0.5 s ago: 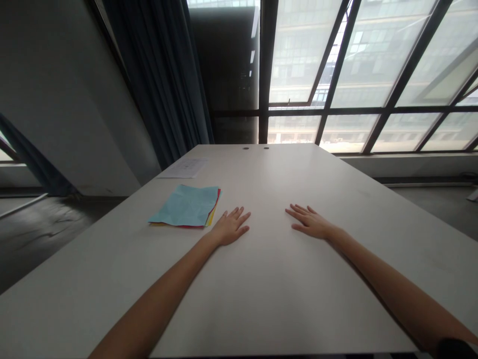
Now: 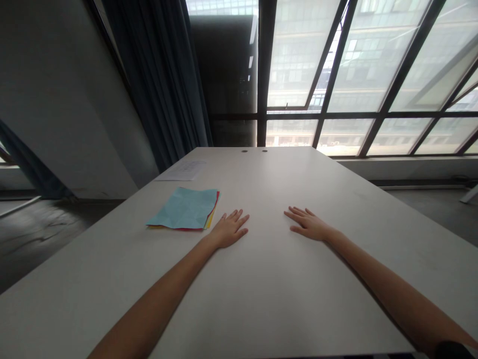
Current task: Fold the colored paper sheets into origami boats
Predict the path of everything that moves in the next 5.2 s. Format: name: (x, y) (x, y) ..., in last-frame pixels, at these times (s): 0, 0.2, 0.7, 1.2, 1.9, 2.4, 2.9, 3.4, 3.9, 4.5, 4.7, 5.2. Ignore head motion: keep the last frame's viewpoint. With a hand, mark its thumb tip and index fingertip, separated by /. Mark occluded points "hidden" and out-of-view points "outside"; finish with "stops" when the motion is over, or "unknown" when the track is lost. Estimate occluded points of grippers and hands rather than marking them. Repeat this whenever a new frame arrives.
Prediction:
light blue paper sheet: (185, 208) (185, 208) (185, 208) (184, 206) (185, 206) (186, 208) (260, 211) (263, 215) (269, 222) stops

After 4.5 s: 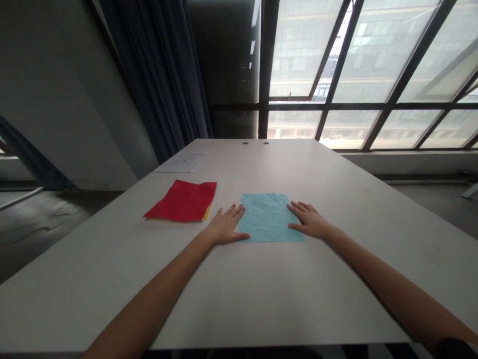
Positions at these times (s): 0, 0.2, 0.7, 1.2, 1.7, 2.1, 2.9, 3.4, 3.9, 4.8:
left hand: (248, 237)/(246, 208) (248, 229)/(247, 209) (261, 216)/(263, 208) (251, 217)/(251, 203) (248, 212)/(242, 200) (247, 213)/(242, 202) (241, 210)/(244, 209) (240, 211)/(244, 214) (256, 223)/(262, 220) (264, 223)/(259, 205)
right hand: (290, 226)/(287, 205) (291, 224)/(287, 205) (278, 210)/(273, 206) (283, 215)/(279, 204) (285, 212)/(287, 202) (289, 210)/(289, 207) (294, 210)/(288, 211) (295, 210)/(286, 213) (283, 216)/(278, 213) (272, 222)/(269, 207)

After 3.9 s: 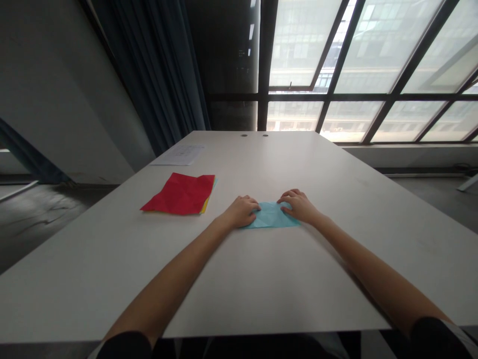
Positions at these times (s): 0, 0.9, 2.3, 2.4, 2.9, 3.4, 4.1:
light blue paper sheet: (270, 214) (265, 210) (265, 204) (264, 204) (263, 203) (265, 213) (265, 205)
left hand: (255, 215)/(261, 212) (263, 215)/(258, 197) (262, 211)/(262, 211) (261, 209)/(260, 210) (258, 211)/(256, 214) (269, 208)/(262, 210) (244, 195)/(241, 199)
right hand: (283, 208)/(278, 204) (271, 214)/(268, 199) (286, 203)/(281, 192) (288, 200)/(282, 190) (288, 200)/(284, 191) (293, 196)/(287, 187) (284, 205)/(291, 191)

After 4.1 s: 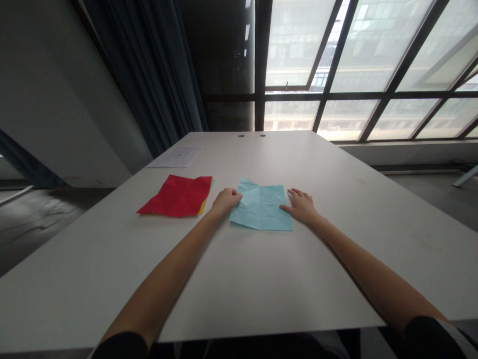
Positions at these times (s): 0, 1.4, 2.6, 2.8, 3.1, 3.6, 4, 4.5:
left hand: (240, 197)/(237, 201) (244, 201)/(242, 200) (261, 212)/(262, 206) (266, 217)/(263, 202) (263, 221)/(256, 199) (250, 225)/(245, 196) (256, 227)/(258, 207) (256, 215)/(252, 216)
right hand: (281, 206)/(287, 191) (289, 203)/(288, 198) (278, 211)/(271, 202) (269, 216)/(263, 202) (274, 218)/(270, 201) unknown

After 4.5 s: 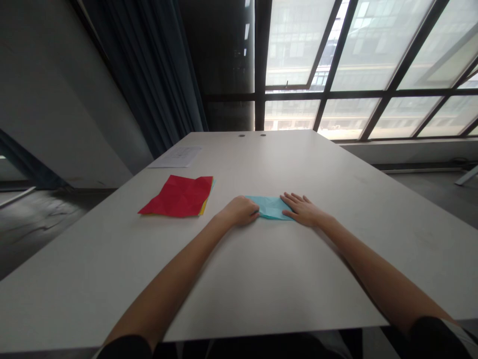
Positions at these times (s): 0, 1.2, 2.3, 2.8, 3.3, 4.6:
left hand: (258, 214)/(253, 215) (259, 197)/(257, 197) (240, 199)/(239, 198) (235, 202)/(237, 199) (234, 200)/(236, 198) (244, 204)/(241, 203)
right hand: (283, 211)/(280, 195) (276, 212)/(271, 208) (293, 201)/(292, 192) (297, 199)/(295, 196) (298, 198)/(296, 197) (290, 202)/(291, 202)

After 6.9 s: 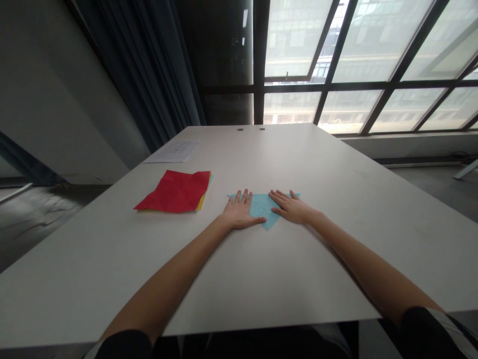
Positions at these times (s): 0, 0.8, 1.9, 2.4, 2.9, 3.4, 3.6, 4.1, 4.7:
light blue paper sheet: (264, 207) (265, 206) (265, 207) (264, 206) (263, 205) (259, 204) (259, 204) (268, 192) (265, 195)
left hand: (263, 219)/(252, 193) (248, 220)/(234, 192) (248, 221)/(233, 192) (248, 221)/(233, 192) (248, 222)/(233, 192) (246, 214)/(234, 184) (246, 211)/(238, 179) (263, 208)/(259, 201) (261, 214)/(252, 203)
right hand: (273, 210)/(269, 194) (289, 212)/(286, 189) (287, 208)/(281, 199) (285, 213)/(280, 201) (285, 209)/(280, 205) (282, 210)/(281, 212) (281, 208)/(281, 210) (288, 190)/(288, 192) (294, 184)/(297, 181)

